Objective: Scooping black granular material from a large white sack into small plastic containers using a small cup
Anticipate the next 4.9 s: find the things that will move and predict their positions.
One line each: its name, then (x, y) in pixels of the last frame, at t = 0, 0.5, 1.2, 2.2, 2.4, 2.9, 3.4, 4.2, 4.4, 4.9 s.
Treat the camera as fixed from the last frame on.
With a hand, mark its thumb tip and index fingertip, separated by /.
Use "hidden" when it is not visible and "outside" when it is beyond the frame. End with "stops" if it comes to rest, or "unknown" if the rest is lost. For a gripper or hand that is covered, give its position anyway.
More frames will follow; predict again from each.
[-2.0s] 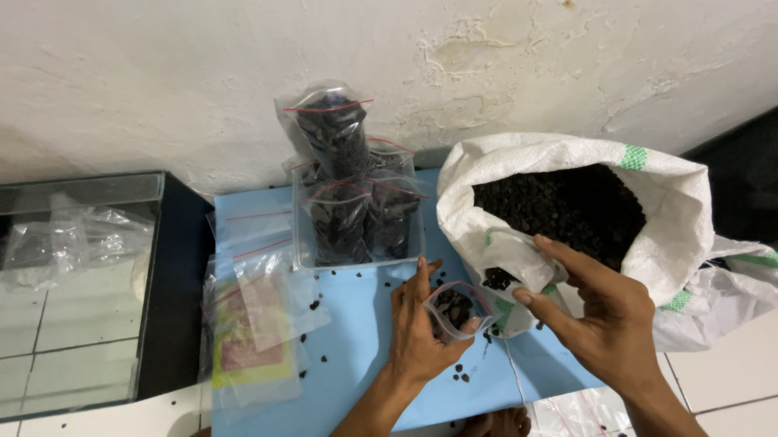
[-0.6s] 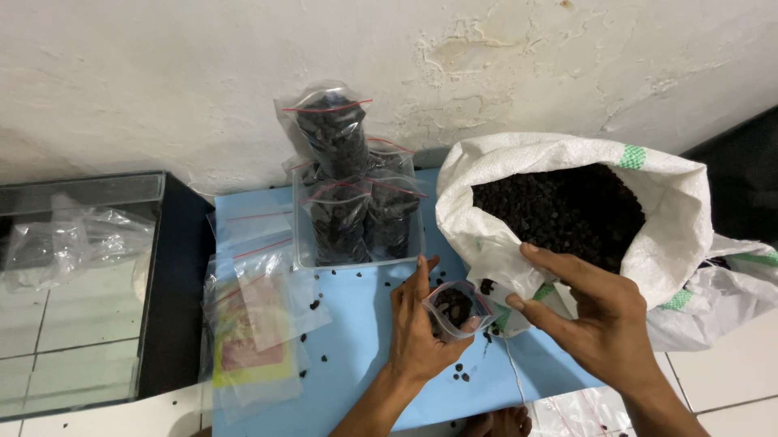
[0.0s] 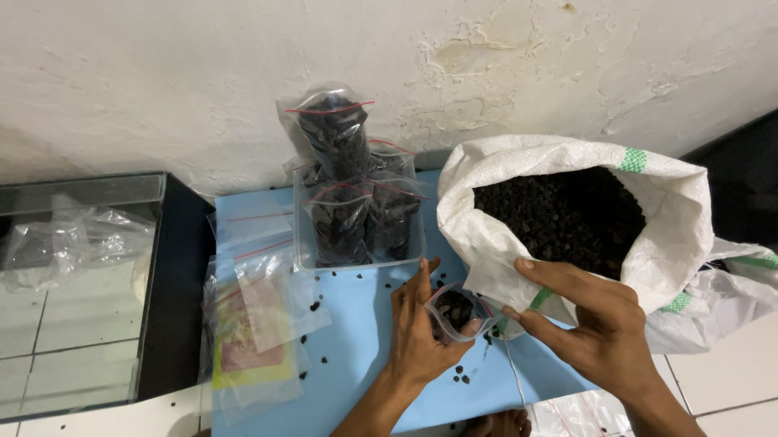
small translucent plastic cup: (504, 283) (500, 284) (591, 217) (550, 212) (552, 206) (541, 194) (553, 201) (566, 213) (559, 222) (534, 234)
left hand: (482, 321)/(424, 261) (482, 321)/(424, 261) (482, 320)/(425, 260) (479, 320)/(426, 257) (476, 321)/(426, 259) (483, 323)/(428, 261) (482, 317)/(417, 261) (475, 317)/(438, 264) stops
right hand: (518, 324)/(522, 266) (511, 326)/(509, 273) (592, 244)/(609, 192) (532, 248)/(549, 187) (552, 227)/(547, 187) (527, 228)/(544, 192) (550, 226)/(536, 188) (593, 204)/(572, 176) (588, 234)/(569, 181) (558, 258)/(571, 169)

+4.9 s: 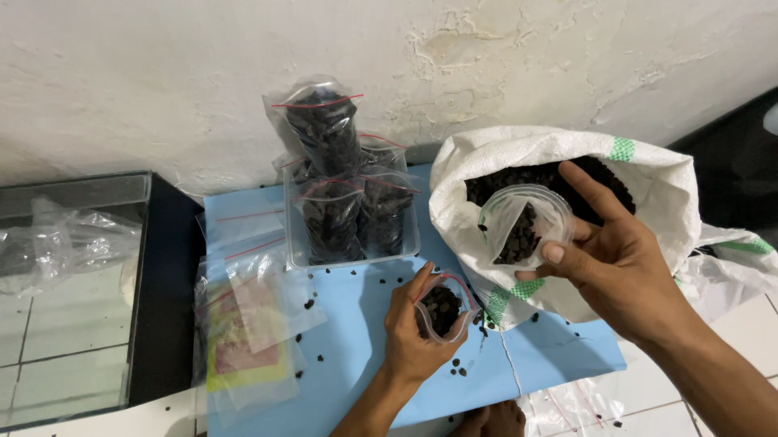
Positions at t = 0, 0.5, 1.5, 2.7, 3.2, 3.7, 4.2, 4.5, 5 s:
small translucent plastic cup: (525, 228) (523, 233) (520, 231) (510, 240) stops
right hand: (550, 251)/(561, 163) (544, 266)/(535, 203) (538, 269)/(535, 196) (528, 281)/(562, 163) (526, 280)/(550, 173) (527, 279)/(550, 174) (525, 282)/(541, 180) (523, 282)/(523, 205) (524, 280)/(525, 205)

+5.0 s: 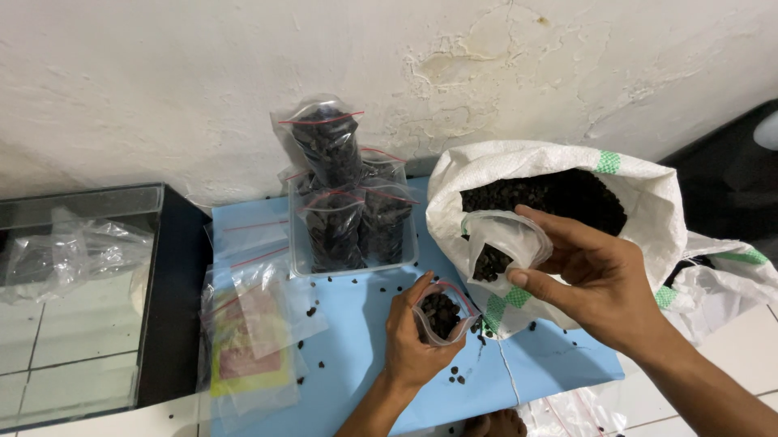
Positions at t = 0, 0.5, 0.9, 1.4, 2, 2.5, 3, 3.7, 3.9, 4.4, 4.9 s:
right hand: (519, 285)/(518, 213) (516, 285)/(517, 211) (517, 285)/(528, 200) (514, 289)/(515, 212) (515, 281)/(551, 169) (516, 279)/(524, 197) (513, 288)/(514, 213) (516, 282)/(546, 173) (515, 280)/(532, 189) (514, 279)/(514, 215) (510, 288)/(510, 214)

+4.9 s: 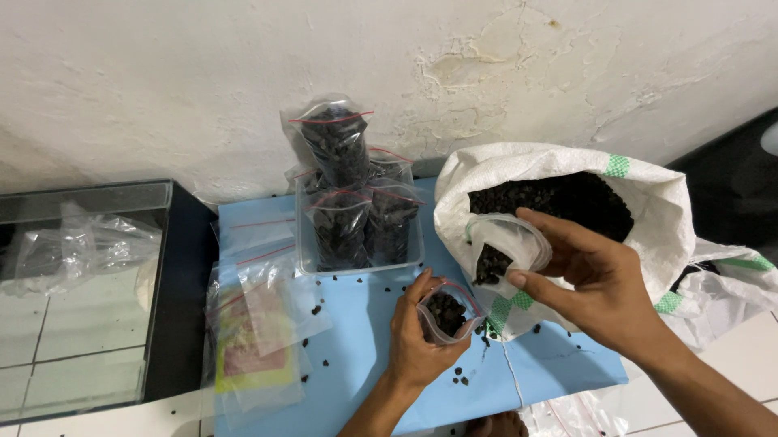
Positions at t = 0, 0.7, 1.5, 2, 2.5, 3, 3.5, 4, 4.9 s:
left hand: (470, 327)/(425, 270) (476, 332)/(430, 273) (478, 338)/(438, 285) (482, 345)/(435, 283) (481, 343)/(436, 287) (480, 341)/(436, 286) (473, 325)/(438, 276) (475, 329)/(440, 274) (476, 338)/(444, 280)
right hand: (518, 288)/(520, 214) (518, 283)/(519, 216) (515, 285)/(521, 200) (511, 291)/(523, 194) (513, 290)/(506, 215) (515, 294)/(537, 183) (514, 291)/(509, 215) stops

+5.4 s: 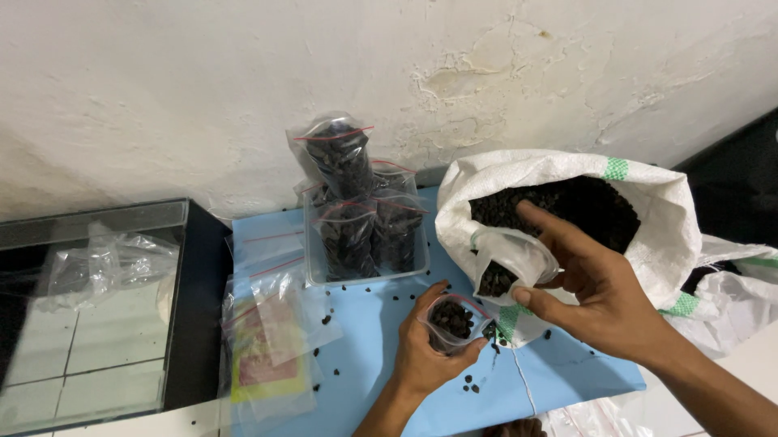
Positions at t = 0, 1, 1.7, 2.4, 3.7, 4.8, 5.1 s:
right hand: (523, 305)/(523, 210) (516, 301)/(507, 225) (513, 303)/(500, 232) (514, 303)/(522, 200) (514, 300)/(502, 243) (514, 297)/(500, 239) (511, 300)/(498, 247)

